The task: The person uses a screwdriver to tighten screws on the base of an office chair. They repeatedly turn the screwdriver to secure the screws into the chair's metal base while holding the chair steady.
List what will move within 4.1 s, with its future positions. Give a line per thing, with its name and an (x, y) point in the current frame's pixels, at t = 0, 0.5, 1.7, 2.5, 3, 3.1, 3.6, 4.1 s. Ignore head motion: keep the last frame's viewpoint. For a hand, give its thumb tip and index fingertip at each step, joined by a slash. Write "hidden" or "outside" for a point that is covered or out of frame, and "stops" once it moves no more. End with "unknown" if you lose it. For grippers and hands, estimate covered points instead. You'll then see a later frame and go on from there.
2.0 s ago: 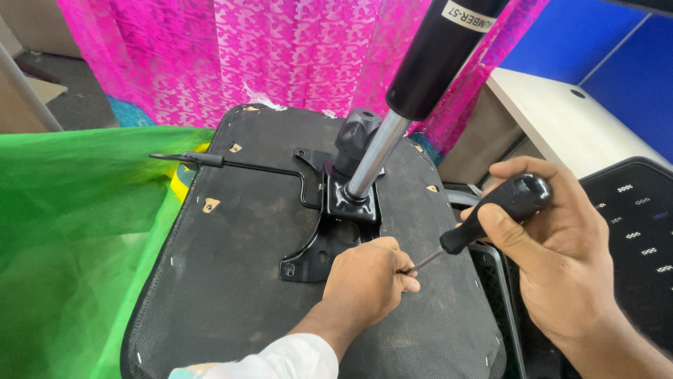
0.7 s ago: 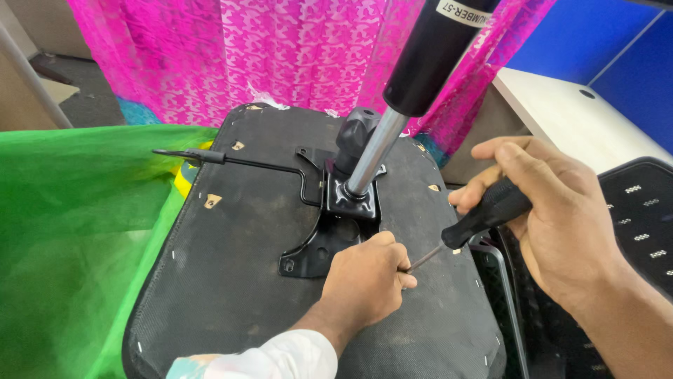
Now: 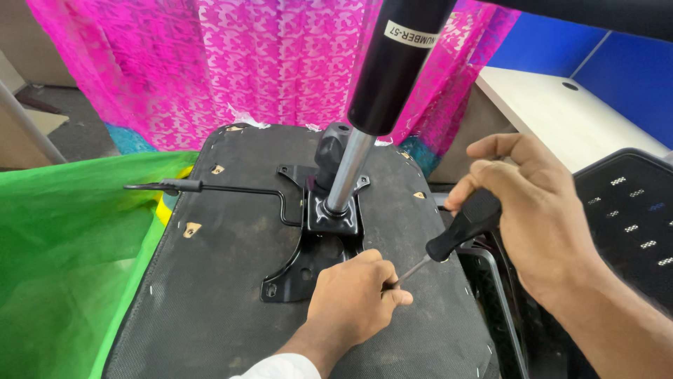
black-handled screwdriver: (456, 234) (448, 227) (449, 222) (438, 226) (439, 228) (442, 235) (462, 229) (440, 254)
left hand: (411, 297)/(386, 294) (405, 294)/(389, 294) (407, 296)/(393, 293) (404, 301)/(383, 291) (408, 311)/(377, 294) (407, 309)/(375, 294) (409, 309)/(378, 299) (399, 298)/(384, 294)
right hand: (483, 164)/(472, 157) (481, 157)/(464, 146) (472, 141)/(463, 154) (464, 150)/(468, 135) (482, 136)/(459, 148) (482, 133)/(463, 146) (502, 166)/(475, 170) (468, 178)/(469, 195)

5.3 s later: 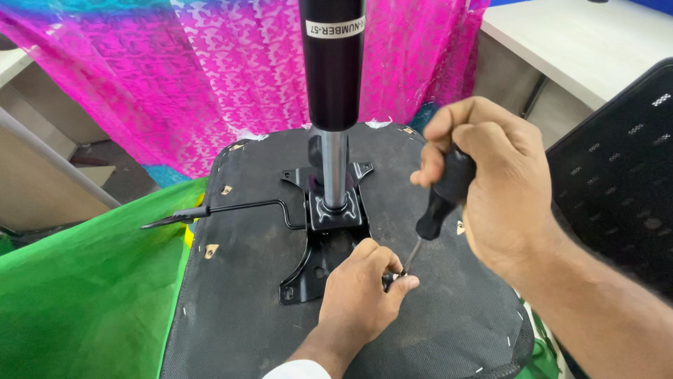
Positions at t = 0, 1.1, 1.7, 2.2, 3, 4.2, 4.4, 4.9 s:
black-handled screwdriver: (436, 210) (433, 214) (432, 221) (441, 223) (436, 215) (483, 223) (504, 258) (495, 274)
left hand: (416, 281)/(396, 274) (402, 282)/(395, 281) (405, 282)/(397, 277) (408, 283)/(402, 277) (405, 283)/(398, 277) (409, 279)/(395, 279) (416, 281)/(387, 281) (409, 274)/(390, 272)
right hand: (443, 120)/(425, 130) (435, 140)/(437, 134) (436, 141)/(424, 143) (474, 97)/(456, 129) (459, 121)/(452, 138) (586, 111)/(503, 167) (582, 159)/(504, 206) (540, 190)/(478, 235)

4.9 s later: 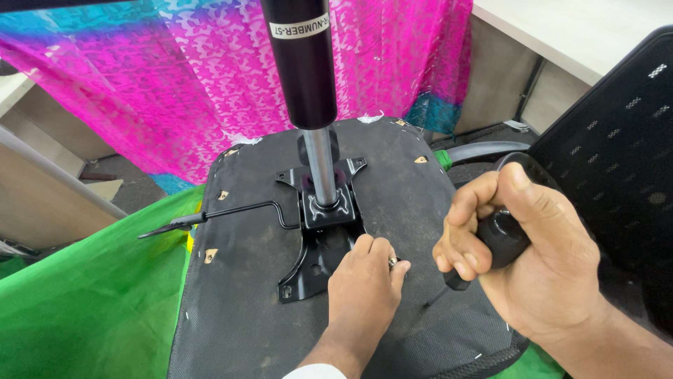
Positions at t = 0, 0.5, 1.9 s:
black-handled screwdriver: (482, 256) (486, 259) (489, 286)
small silver screw: (392, 261) (403, 272) hidden
left hand: (407, 264)/(389, 263) (399, 271)/(393, 273) (400, 276)/(396, 261)
right hand: (522, 169)/(463, 218) (524, 178)/(460, 224) (542, 213)/(456, 250)

